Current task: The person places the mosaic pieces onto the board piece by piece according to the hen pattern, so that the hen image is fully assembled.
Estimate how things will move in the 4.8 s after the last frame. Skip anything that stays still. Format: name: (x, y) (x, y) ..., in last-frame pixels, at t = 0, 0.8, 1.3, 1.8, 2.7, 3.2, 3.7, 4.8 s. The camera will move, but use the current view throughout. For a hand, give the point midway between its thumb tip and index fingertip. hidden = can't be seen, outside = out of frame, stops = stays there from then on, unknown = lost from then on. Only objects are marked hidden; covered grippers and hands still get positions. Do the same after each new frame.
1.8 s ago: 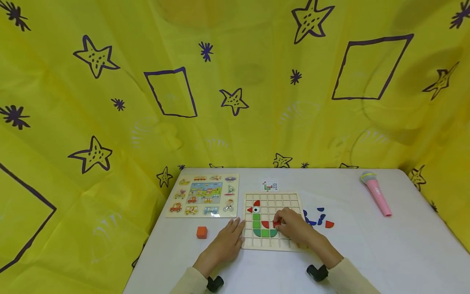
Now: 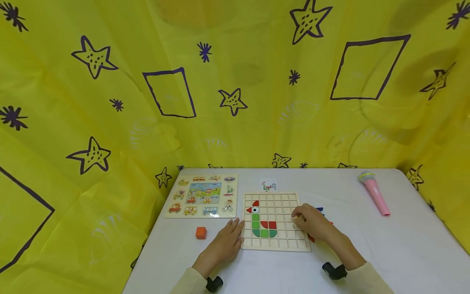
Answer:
red quarter-circle mosaic piece: (332, 223) (327, 224) (326, 223) (324, 224) (286, 223) (281, 224) stops
right hand: (297, 221) (331, 226) (327, 226) (324, 227) (287, 228) (281, 229) (281, 227) (287, 226)

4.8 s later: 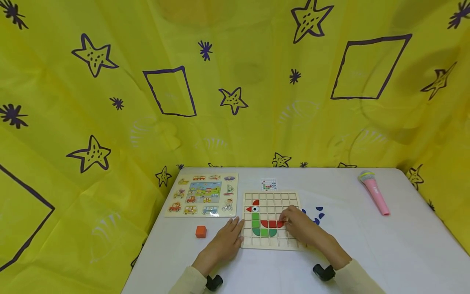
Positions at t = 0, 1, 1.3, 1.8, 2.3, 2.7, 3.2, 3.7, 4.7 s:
red triangle mosaic piece: hidden (312, 238) (316, 237) (322, 235) (320, 236) (321, 235) (320, 235) (321, 235) (295, 236)
right hand: (287, 225) (316, 239) (320, 240) (324, 238) (322, 237) (321, 237) (323, 236) (325, 235) (298, 239)

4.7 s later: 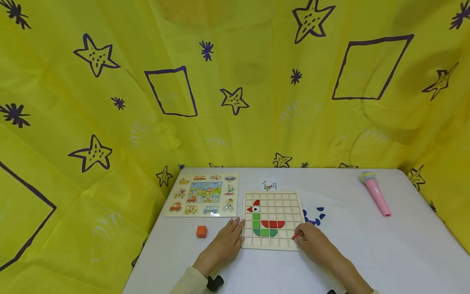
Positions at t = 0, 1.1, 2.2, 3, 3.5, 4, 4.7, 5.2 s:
red triangle mosaic piece: (295, 237) (265, 243) stops
right hand: (299, 239) (267, 245) (278, 238) (324, 208) (321, 209) stops

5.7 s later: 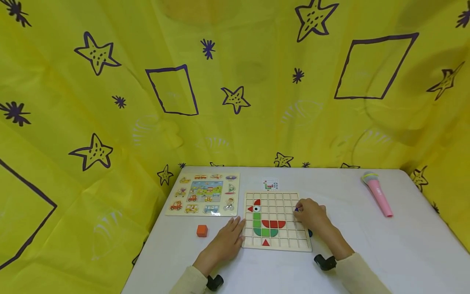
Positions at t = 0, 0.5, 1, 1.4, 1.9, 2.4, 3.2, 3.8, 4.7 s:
blue semicircle mosaic piece: (297, 209) (283, 214) (281, 215) stops
right hand: (299, 212) (285, 218) (283, 219) (283, 219) (283, 218) (284, 217) (290, 211) (324, 214) (326, 214)

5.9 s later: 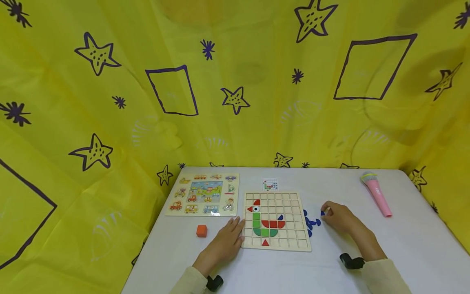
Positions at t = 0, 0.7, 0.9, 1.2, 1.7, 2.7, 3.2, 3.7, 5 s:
blue semicircle mosaic piece: (323, 213) (312, 208) (302, 208) (293, 210) (288, 209) stops
right hand: (327, 215) (315, 212) (305, 212) (295, 213) (290, 212) (292, 210) (302, 202) (309, 208) (313, 211)

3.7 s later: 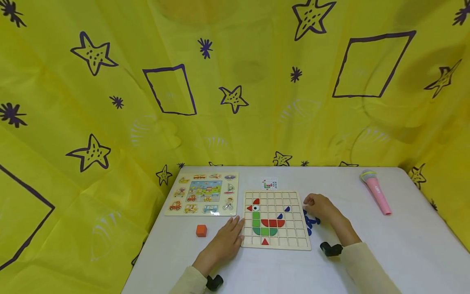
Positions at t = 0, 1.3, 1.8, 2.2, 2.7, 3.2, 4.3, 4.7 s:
blue semicircle mosaic piece: (305, 212) (310, 208) (311, 207) (306, 207) (295, 211) (289, 214) stops
right hand: (309, 207) (312, 210) (313, 210) (308, 210) (296, 215) (289, 217) (292, 217) (302, 210)

